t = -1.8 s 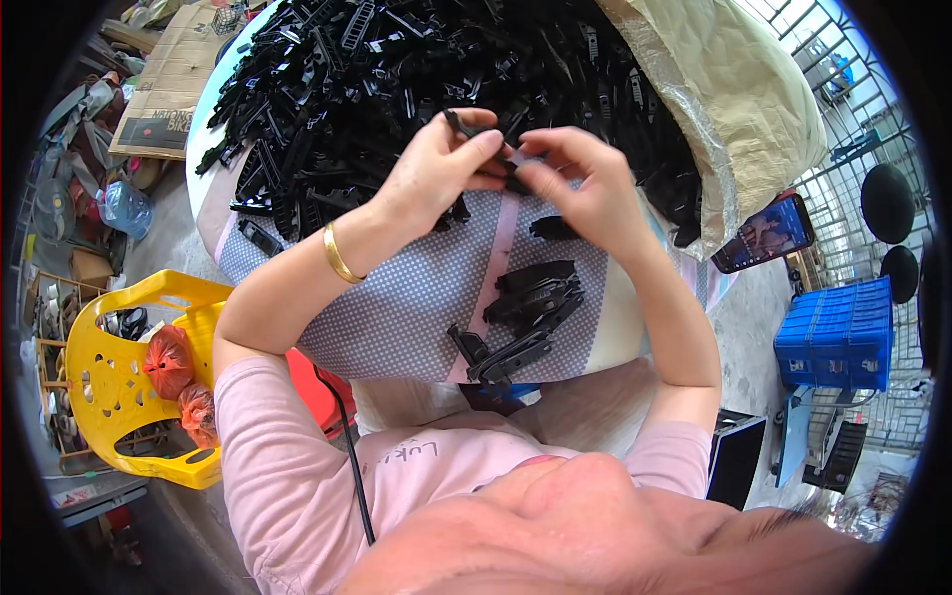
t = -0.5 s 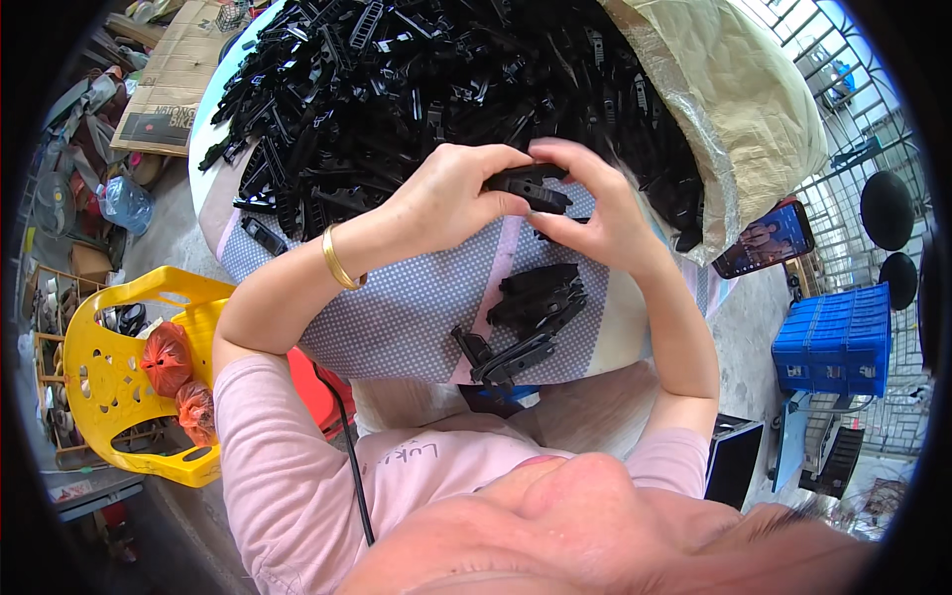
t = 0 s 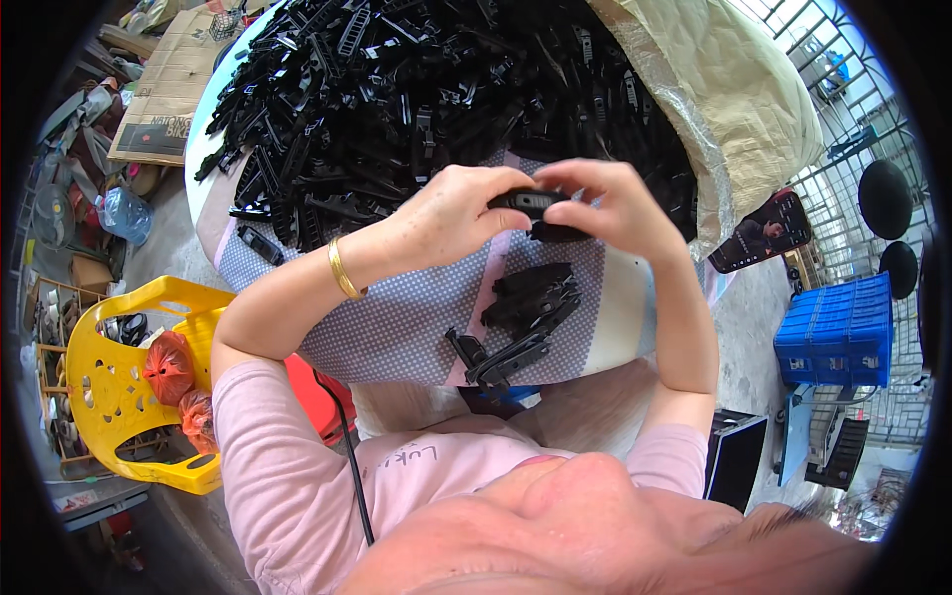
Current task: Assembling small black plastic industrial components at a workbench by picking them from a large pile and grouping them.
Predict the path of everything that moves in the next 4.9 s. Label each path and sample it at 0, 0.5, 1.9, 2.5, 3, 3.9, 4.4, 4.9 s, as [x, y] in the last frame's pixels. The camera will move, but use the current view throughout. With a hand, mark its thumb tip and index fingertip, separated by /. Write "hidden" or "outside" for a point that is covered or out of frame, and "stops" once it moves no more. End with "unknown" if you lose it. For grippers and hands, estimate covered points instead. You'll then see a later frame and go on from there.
black plastic clip: [528, 202] [526, 243] [526, 243] [552, 280] [541, 310] stops
black plastic clip: hidden [600, 162] [541, 187] [548, 268] [547, 296] stops
black plastic clip: hidden hidden hidden hidden [568, 209] [578, 147] [542, 152] [539, 158]
slotted black plastic strip: hidden hidden hidden hidden [493, 198] [524, 154] [521, 147] hidden
left hand: [518, 231]/[536, 198] [516, 141]/[507, 120] [523, 203]/[542, 163] [555, 255]/[559, 239] [481, 201]/[485, 181] [523, 141]/[528, 125] [514, 140]/[516, 119] [530, 162]/[528, 131]
right hand: [558, 197]/[554, 162] [601, 165]/[612, 149] [547, 214]/[549, 165] [581, 147]/[590, 129] [571, 222]/[578, 207] [564, 164]/[579, 132] [539, 175]/[562, 146] [536, 187]/[552, 136]

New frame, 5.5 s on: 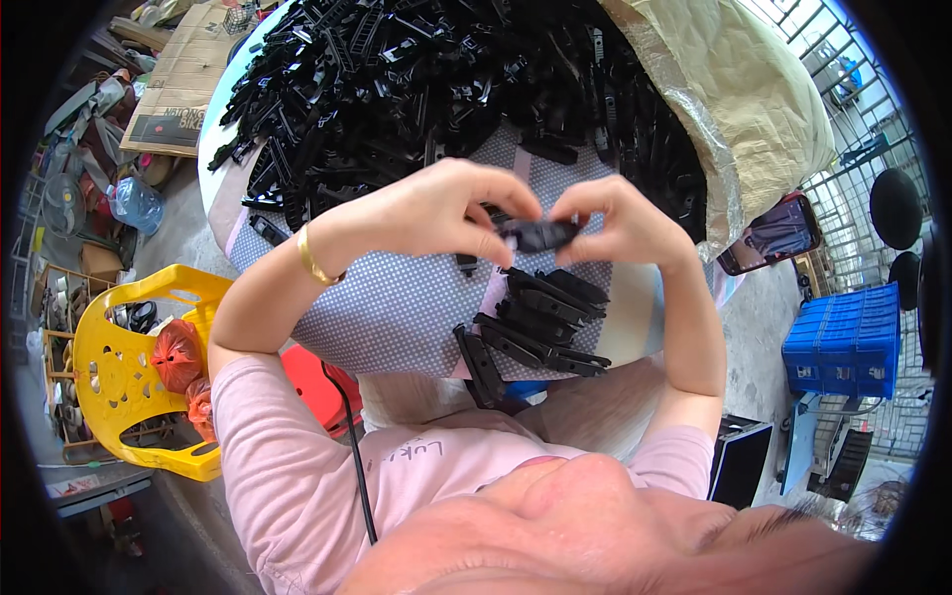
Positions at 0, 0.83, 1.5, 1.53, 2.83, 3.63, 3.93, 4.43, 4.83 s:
black plastic clip: hidden [571, 160] [514, 183] [514, 183] [556, 289] stops
slotted black plastic strip: [497, 192] [495, 169] [496, 178] [496, 178] hidden hidden hidden hidden hidden
black plastic clip: hidden hidden hidden hidden [624, 158] [522, 170] [517, 173] [515, 182] [521, 183]
left hand: [496, 251]/[528, 208] [495, 187]/[491, 162] [512, 198]/[515, 146] [512, 199]/[514, 146] [517, 318]/[531, 267] [509, 205]/[503, 158] [504, 183]/[501, 135] [504, 195]/[514, 158] [504, 202]/[520, 158]
right hand: [562, 264]/[549, 229] [563, 182]/[564, 133] [527, 204]/[532, 176] [526, 205]/[531, 178] [615, 159]/[645, 148] [527, 199]/[535, 160] [533, 194]/[545, 165] [513, 217]/[518, 159] [528, 214]/[530, 167]

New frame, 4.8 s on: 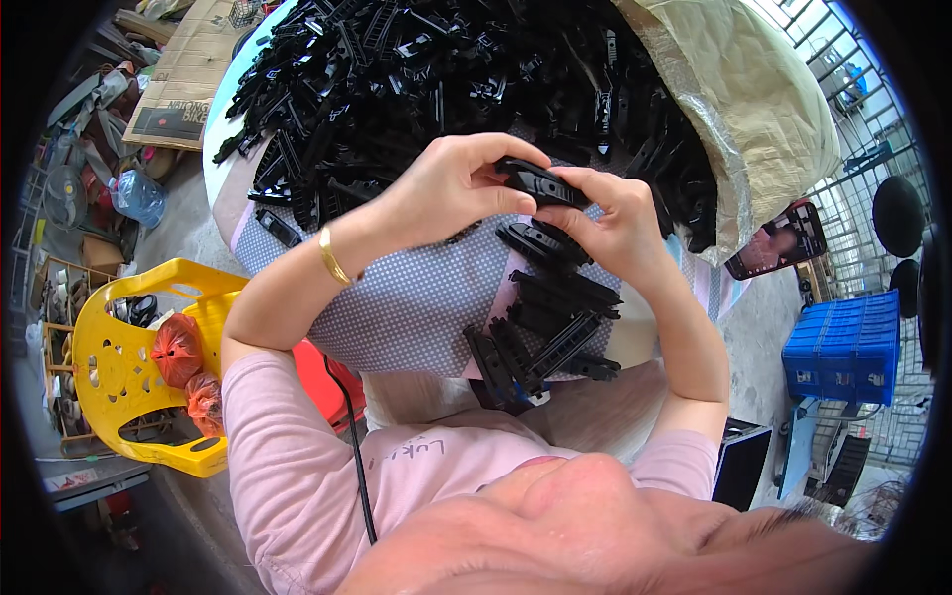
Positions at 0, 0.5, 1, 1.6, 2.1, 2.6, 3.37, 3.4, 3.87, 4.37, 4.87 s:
black plastic clip: [541, 183] [574, 235] [574, 235] hidden hidden hidden hidden hidden hidden hidden hidden
black plastic clip: hidden [481, 186] [501, 170] [521, 167] [535, 178] [545, 192] [536, 223] stops
left hand: [524, 202]/[541, 158] [469, 200]/[490, 181] [511, 163]/[523, 138] [519, 179]/[524, 147] [520, 189]/[535, 141] [526, 213]/[540, 172] [614, 36]/[602, 21] [618, 26]/[606, 12] [628, 86]/[624, 75] [697, 105]/[691, 98] [713, 132]/[704, 118]
right hand: [546, 215]/[549, 168] [589, 208]/[589, 198] [642, 163]/[651, 135] [555, 193]/[548, 168] [539, 220]/[542, 161] [551, 219]/[556, 180] [402, 350]/[381, 282] [366, 363]/[353, 286] [367, 460]/[353, 477] [471, 410]/[367, 373] [404, 437]/[333, 458]

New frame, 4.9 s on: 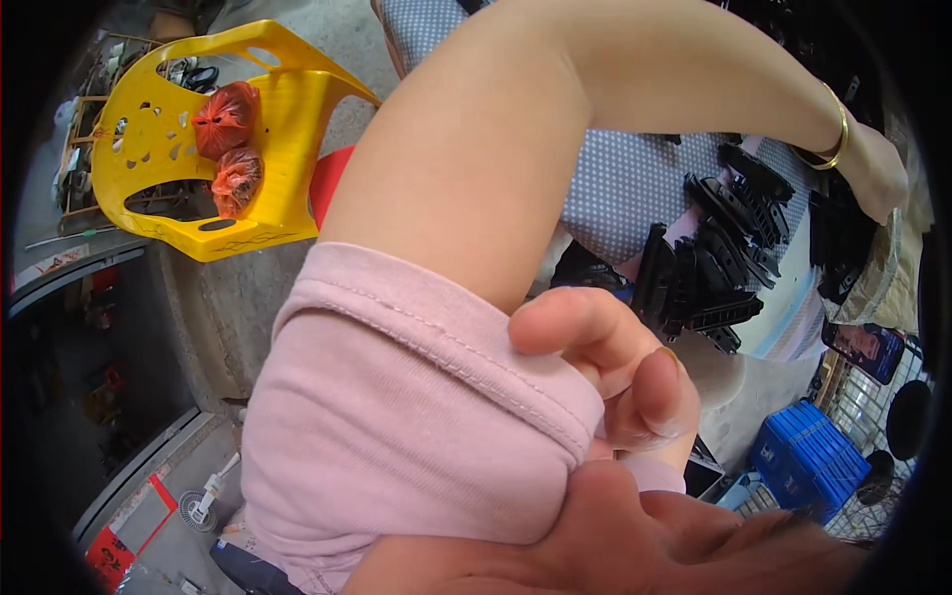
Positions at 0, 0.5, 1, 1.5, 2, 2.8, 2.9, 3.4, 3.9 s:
black plastic clip: [756, 171] [756, 171] [756, 171] [756, 171] [728, 227] hidden hidden hidden hidden
bunch of black plastic clips: [707, 268] [707, 268] [707, 268] [707, 268] [723, 299] hidden hidden hidden hidden
black plastic clip: hidden hidden hidden hidden hidden [811, 240] [803, 227] [824, 129] [807, 121]
slotted black plastic strip: hidden hidden hidden hidden [753, 136] [790, 139] [789, 125] [795, 80] [786, 96]
left hand: [883, 237]/[882, 220] [876, 200]/[877, 187] [894, 222]/[894, 207] [734, 161]/[772, 138] [714, 137]/[762, 128] [775, 148]/[789, 130] [778, 140]/[786, 118] [792, 88]/[794, 73] [785, 122]/[792, 91]
right hand: [724, 338]/[497, 299] [658, 258]/[574, 176] [723, 415]/[573, 336] [753, 260]/[790, 214] [705, 289]/[736, 232] [802, 243]/[817, 238] [795, 227]/[813, 224] [802, 127]/[823, 130] [791, 137]/[814, 117]

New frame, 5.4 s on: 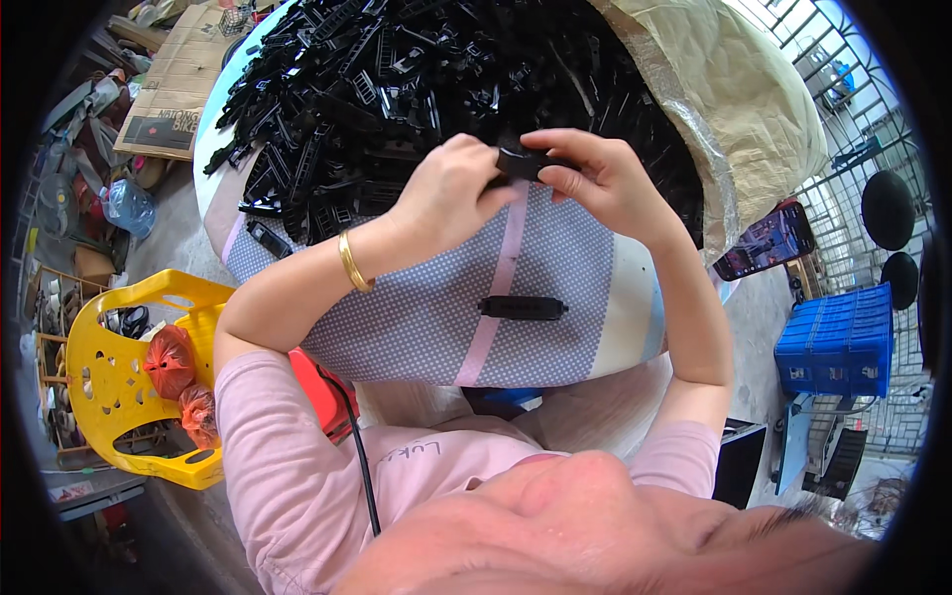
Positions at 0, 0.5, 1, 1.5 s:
black plastic clip: [531, 162] [515, 178] [522, 178] [529, 217]
left hand: [506, 189]/[505, 166] [518, 154]/[515, 151] [514, 188]/[522, 152] [521, 238]/[519, 212]
right hand: [546, 181]/[532, 149] [522, 195]/[521, 158] [530, 207]/[536, 150] [562, 192]/[554, 165]

